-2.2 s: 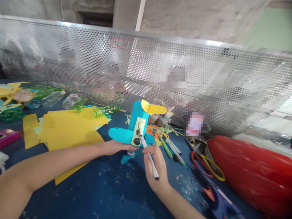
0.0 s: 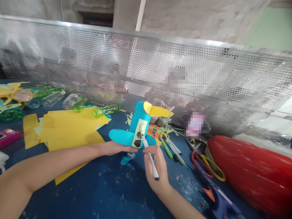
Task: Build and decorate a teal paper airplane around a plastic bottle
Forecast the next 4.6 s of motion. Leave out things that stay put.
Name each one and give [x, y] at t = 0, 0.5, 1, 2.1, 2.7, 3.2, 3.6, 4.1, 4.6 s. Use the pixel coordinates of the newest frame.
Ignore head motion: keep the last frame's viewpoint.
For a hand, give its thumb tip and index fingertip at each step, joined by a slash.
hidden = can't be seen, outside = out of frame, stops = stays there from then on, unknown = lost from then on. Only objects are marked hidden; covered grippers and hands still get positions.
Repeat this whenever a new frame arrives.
white marker with black tip: [151, 158] [150, 158] [151, 157] [163, 147] [167, 151] stops
left hand: [140, 150]/[144, 143] [139, 149]/[144, 143] [139, 148]/[142, 143] [138, 148]/[141, 144] [138, 154]/[142, 149] stops
right hand: [147, 154]/[143, 154] [146, 153]/[143, 154] [147, 154]/[144, 150] [163, 142]/[159, 140] [159, 138]/[160, 145] [158, 139]/[162, 146] [156, 139]/[160, 147] stops

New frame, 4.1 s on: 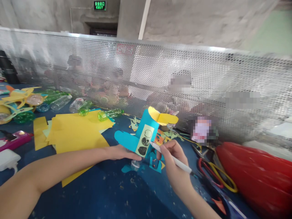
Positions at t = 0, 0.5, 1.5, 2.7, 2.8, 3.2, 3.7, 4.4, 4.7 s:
white marker with black tip: [171, 158] [171, 158] [172, 158] [173, 158] [173, 159] [171, 158] [172, 158] [154, 166] [154, 167]
left hand: [142, 160]/[147, 155] [142, 160]/[148, 154] [143, 159]/[147, 155] [143, 159]/[148, 154] [143, 159]/[148, 154] [142, 159]/[148, 153] [143, 159]/[148, 153] [144, 154]/[148, 148] [143, 154]/[147, 148]
right hand: [161, 144]/[164, 153] [161, 144]/[164, 152] [163, 145]/[167, 154] [163, 145]/[167, 154] [163, 145]/[168, 154] [163, 144]/[166, 153] [162, 145]/[167, 154] [149, 160]/[148, 158] [149, 160]/[148, 159]

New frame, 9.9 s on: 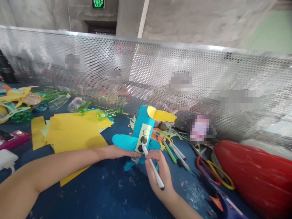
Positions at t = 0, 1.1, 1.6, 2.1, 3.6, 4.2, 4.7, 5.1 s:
teal paper and bottle airplane: [142, 136] [142, 135] [148, 141] [154, 149] [150, 145] [152, 148] stops
white marker with black tip: [153, 166] [157, 160] [171, 164] [206, 142] [194, 149] [181, 147] [177, 146] [175, 146]
left hand: [142, 155]/[147, 148] [144, 154]/[148, 147] [140, 155]/[145, 144] [139, 153]/[144, 150] [135, 136]/[131, 130] [136, 140]/[133, 136] stops
right hand: [148, 159]/[147, 160] [152, 159]/[151, 152] [163, 152]/[164, 153] [189, 132]/[187, 130] [185, 139]/[182, 135] [170, 137]/[176, 147] [166, 137]/[172, 147] [165, 137]/[172, 147]

